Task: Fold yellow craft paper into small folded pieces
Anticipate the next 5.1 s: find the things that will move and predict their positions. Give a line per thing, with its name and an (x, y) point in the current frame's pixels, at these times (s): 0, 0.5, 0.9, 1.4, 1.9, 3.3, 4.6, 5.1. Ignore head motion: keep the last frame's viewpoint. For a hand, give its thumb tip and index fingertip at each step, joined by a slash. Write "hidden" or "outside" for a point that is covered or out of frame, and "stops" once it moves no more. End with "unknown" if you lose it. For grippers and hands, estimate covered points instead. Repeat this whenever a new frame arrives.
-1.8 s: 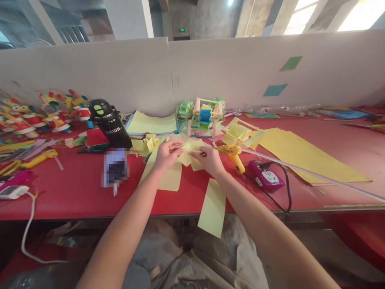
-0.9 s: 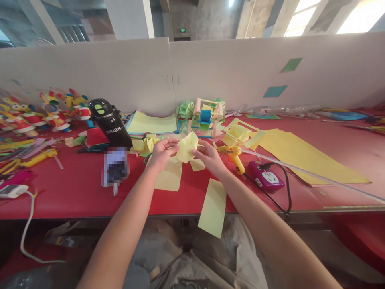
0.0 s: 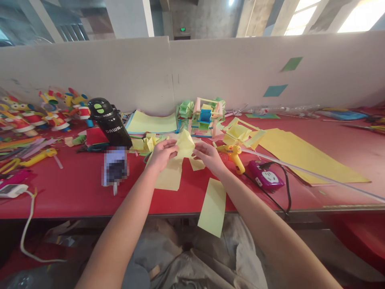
small creased yellow paper: (185, 144) (188, 150) (186, 157) (185, 156) (186, 161) (186, 153) (183, 157) (183, 158)
left hand: (179, 147)/(177, 142) (184, 146)/(184, 145) (186, 152)/(186, 151) (188, 155)/(188, 150) (188, 150)/(190, 153) (184, 150)/(183, 147) (185, 154)/(187, 151) (187, 155)/(187, 151)
right hand: (193, 149)/(192, 147) (198, 150)/(194, 150) (193, 153)/(188, 151) (194, 152)/(189, 151) (194, 153)/(187, 151) (191, 151)/(195, 148) (188, 154)/(188, 151) (189, 151)/(191, 156)

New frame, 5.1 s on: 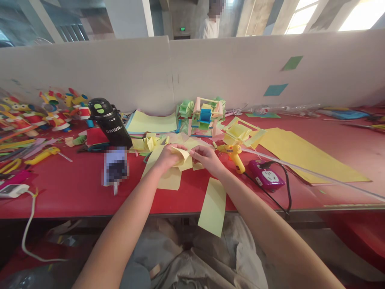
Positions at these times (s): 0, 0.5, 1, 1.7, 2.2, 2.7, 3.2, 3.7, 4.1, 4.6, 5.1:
small creased yellow paper: (183, 157) (184, 154) (191, 152) (192, 152) (189, 150) stops
right hand: (189, 151)/(191, 156) (191, 149)/(191, 152) (193, 146)/(196, 153) (195, 145)/(198, 151) (192, 149)/(194, 154) (192, 148)/(197, 156) (196, 144)/(195, 154) (192, 147)/(195, 153) stops

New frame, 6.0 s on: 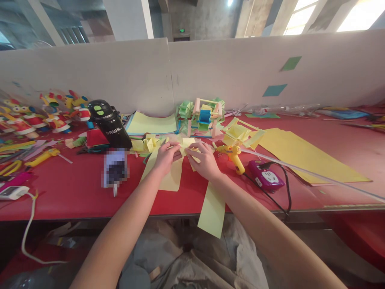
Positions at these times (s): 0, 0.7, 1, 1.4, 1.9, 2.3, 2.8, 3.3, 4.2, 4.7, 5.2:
left hand: (182, 145)/(178, 144) (191, 149)/(188, 149) (194, 155)/(190, 150) (194, 154)/(189, 151) (186, 148)/(183, 147) (181, 145)/(179, 145) (180, 142)/(176, 143) (183, 143)/(182, 139) (188, 150)/(188, 146) (182, 149)/(178, 140) (190, 159)/(191, 148)
right hand: (189, 154)/(184, 153) (190, 151)/(189, 153) (192, 150)/(192, 154) (192, 151)/(192, 154) (187, 154)/(182, 152) (184, 156)/(179, 150) (183, 160)/(179, 152) (191, 147)/(190, 152) (193, 147)/(190, 140) (188, 153)/(196, 149) (191, 149)/(193, 149)

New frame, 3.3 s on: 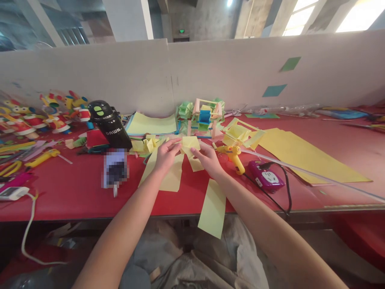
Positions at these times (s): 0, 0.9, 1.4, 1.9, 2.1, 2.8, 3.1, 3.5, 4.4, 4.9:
small creased yellow paper: (189, 146) (188, 152) (185, 148) (190, 153) (190, 157) (189, 155) (188, 157) (186, 156) (186, 156) (185, 151)
left hand: (183, 143)/(182, 139) (188, 150)/(188, 147) (182, 150)/(178, 140) (190, 159)/(191, 148) (191, 155)/(191, 151) (188, 149)/(189, 150) (186, 148)/(186, 149) (183, 147)/(183, 149) (182, 147)/(183, 148) (182, 143)/(180, 145)
right hand: (191, 148)/(190, 153) (193, 147)/(190, 141) (188, 153)/(196, 149) (191, 149)/(193, 150) (190, 150)/(192, 150) (190, 151)/(190, 155) (190, 151)/(198, 162) (188, 159)/(193, 164) (197, 158)/(194, 161) (196, 152)/(191, 153)

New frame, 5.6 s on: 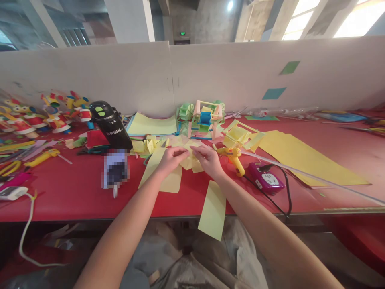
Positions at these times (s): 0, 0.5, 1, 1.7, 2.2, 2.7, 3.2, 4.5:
left hand: (190, 152)/(189, 153) (186, 149)/(183, 149) (191, 151)/(189, 153) (192, 156)/(189, 151) (191, 154)/(190, 154) (193, 158)/(188, 150) (180, 145)/(179, 148) (187, 150)/(184, 150)
right hand: (194, 150)/(189, 148) (193, 150)/(197, 157) (195, 151)/(196, 156) (194, 150)/(195, 153) (192, 149)/(193, 155) (196, 147)/(199, 154) (192, 150)/(195, 156) (189, 152)/(200, 159)

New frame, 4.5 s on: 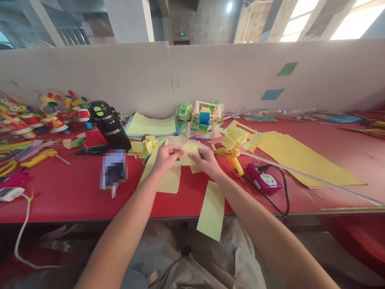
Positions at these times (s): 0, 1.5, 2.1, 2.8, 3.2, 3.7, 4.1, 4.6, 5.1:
small creased yellow paper: (188, 153) (186, 156) (183, 155) (183, 155) (186, 156) (186, 154) (186, 154) (189, 162) (189, 162)
left hand: (186, 151)/(183, 150) (187, 155)/(184, 151) (186, 155)/(184, 146) (184, 154)/(186, 148) (184, 154)/(184, 150) (184, 153)/(184, 151) (184, 153)/(182, 150) (188, 160)/(185, 160) (187, 160)/(185, 159)
right hand: (188, 153)/(199, 159) (190, 154)/(188, 145) (189, 156)/(184, 148) (188, 157)/(183, 152) (187, 159)/(182, 153) (190, 157)/(187, 151) (188, 155)/(189, 155) (191, 156)/(192, 160) (193, 158)/(190, 158)

